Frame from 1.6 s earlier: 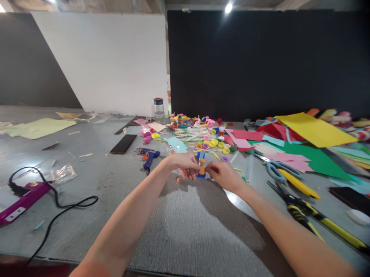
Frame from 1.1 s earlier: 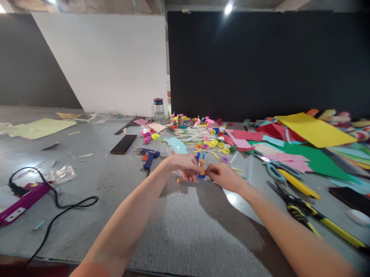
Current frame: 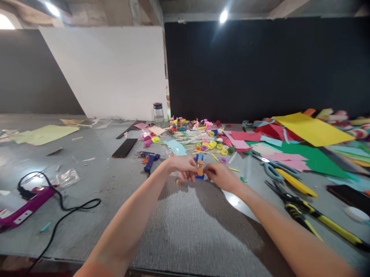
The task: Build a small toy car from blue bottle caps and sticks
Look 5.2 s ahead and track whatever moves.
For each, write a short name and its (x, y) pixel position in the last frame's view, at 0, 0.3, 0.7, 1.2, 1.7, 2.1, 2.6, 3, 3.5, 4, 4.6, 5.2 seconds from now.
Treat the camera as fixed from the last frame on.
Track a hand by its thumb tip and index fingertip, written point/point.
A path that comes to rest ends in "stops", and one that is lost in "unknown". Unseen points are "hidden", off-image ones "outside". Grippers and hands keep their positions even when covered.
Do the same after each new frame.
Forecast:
left hand: (199, 176)/(196, 179) (200, 176)/(195, 179) (204, 174)/(195, 180) (201, 179)/(195, 182) (199, 179)/(195, 182) (201, 173)/(198, 178) (204, 171)/(199, 178) (205, 173)/(200, 178) (203, 173)/(199, 177) (199, 169)/(199, 171) (191, 165)/(192, 164) (188, 164)/(190, 161)
right hand: (207, 171)/(203, 176) (207, 170)/(204, 175) (205, 174)/(206, 182) (201, 178)/(206, 178) (202, 175)/(205, 176) (209, 167)/(206, 172) (208, 170)/(206, 178) (209, 172)/(205, 179) (208, 171)/(206, 178) (210, 169)/(207, 175) (197, 177)/(205, 171) (216, 173)/(215, 165)

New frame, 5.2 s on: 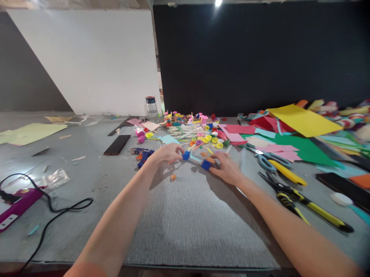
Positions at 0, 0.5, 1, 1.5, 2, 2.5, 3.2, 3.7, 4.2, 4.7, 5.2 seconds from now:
left hand: (182, 159)/(184, 156) (186, 160)/(187, 150) (187, 156)/(189, 147) (187, 154)/(189, 146) (189, 137)/(190, 134) (213, 168)/(210, 176) (210, 163)/(208, 173) (207, 166)/(206, 176) (213, 169)/(212, 178) (210, 166)/(210, 180) (177, 178)/(177, 178)
right hand: (210, 167)/(209, 159) (211, 166)/(210, 157) (211, 162)/(208, 157) (212, 161)/(209, 154) (217, 156)/(213, 156) (211, 160)/(217, 168) (203, 163)/(211, 169) (203, 163)/(210, 171) (207, 166)/(214, 174) (207, 161)/(213, 171) (214, 156)/(216, 163)

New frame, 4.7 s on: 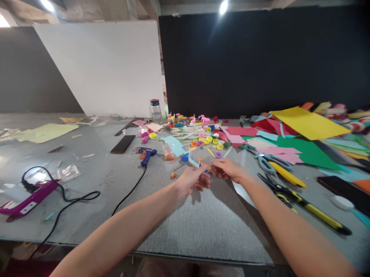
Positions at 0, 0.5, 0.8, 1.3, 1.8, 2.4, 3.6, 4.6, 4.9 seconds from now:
small orange clay ball: (173, 175) (172, 172) (183, 147) hidden hidden (208, 125) (200, 118) (200, 119) (200, 121)
left hand: (209, 165)/(209, 178) (177, 176)/(177, 176) (187, 148)/(190, 148) (183, 116)/(200, 109) (187, 109)/(209, 104) (209, 122)/(215, 120) (201, 118)/(200, 116) (200, 120)/(202, 121) (199, 122)/(199, 122)
right hand: (207, 161)/(212, 171) (212, 156)/(215, 163) (214, 138)/(212, 140) (192, 121)/(186, 109) (200, 115)/(197, 98) (208, 110)/(206, 102) (202, 118)/(198, 117) (202, 120)/(199, 123) (201, 119)/(198, 121)

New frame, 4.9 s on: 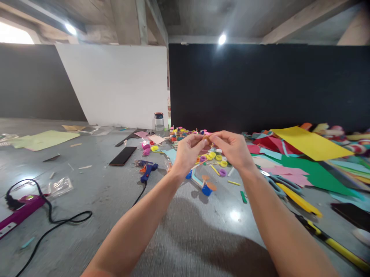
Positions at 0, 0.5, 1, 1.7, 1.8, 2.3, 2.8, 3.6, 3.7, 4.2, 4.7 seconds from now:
left hand: (208, 140)/(208, 140) (211, 139)/(210, 141) (209, 142)/(209, 143) (211, 143)/(210, 141) (211, 145)/(210, 142) (208, 145)/(208, 142) (208, 145)/(208, 143) (214, 148)/(214, 136) (212, 148)/(214, 138) (209, 149)/(217, 139) (213, 149)/(217, 139)
right hand: (210, 136)/(206, 139) (209, 138)/(207, 140) (208, 140)/(206, 143) (206, 142)/(207, 143) (205, 142)/(207, 143) (206, 142)/(206, 143) (206, 143)/(205, 143) (209, 140)/(209, 141) (209, 140)/(208, 142) (207, 143)/(206, 145) (209, 143)/(205, 146)

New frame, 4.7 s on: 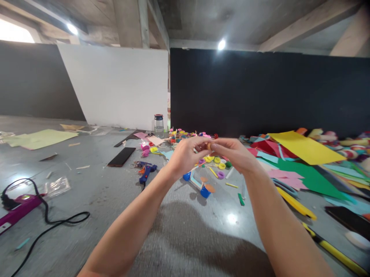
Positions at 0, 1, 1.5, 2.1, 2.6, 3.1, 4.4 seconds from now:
small orange clay ball: (209, 146) (210, 142) (199, 148) (206, 145) stops
left hand: (212, 151)/(217, 142) (207, 136)/(212, 136) (196, 137)/(207, 139) (206, 144)/(207, 144) (205, 149)/(207, 146) (204, 149)/(207, 147) (207, 151)/(205, 148)
right hand: (209, 145)/(205, 149) (209, 142)/(208, 146) (198, 147)/(205, 160) (204, 145)/(206, 149) (204, 148)/(207, 153) (203, 149)/(207, 152) (205, 147)/(205, 150)

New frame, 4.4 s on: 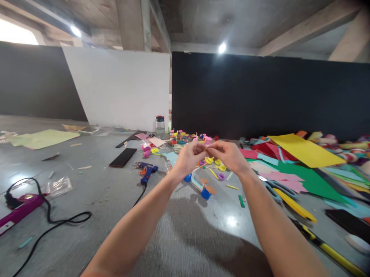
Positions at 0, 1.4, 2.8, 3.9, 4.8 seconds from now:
left hand: (208, 152)/(207, 150) (207, 147)/(210, 141) (209, 147)/(211, 148) (212, 148)/(214, 151) (210, 148)/(209, 149)
right hand: (207, 149)/(207, 152) (209, 143)/(208, 146) (211, 145)/(206, 143) stops

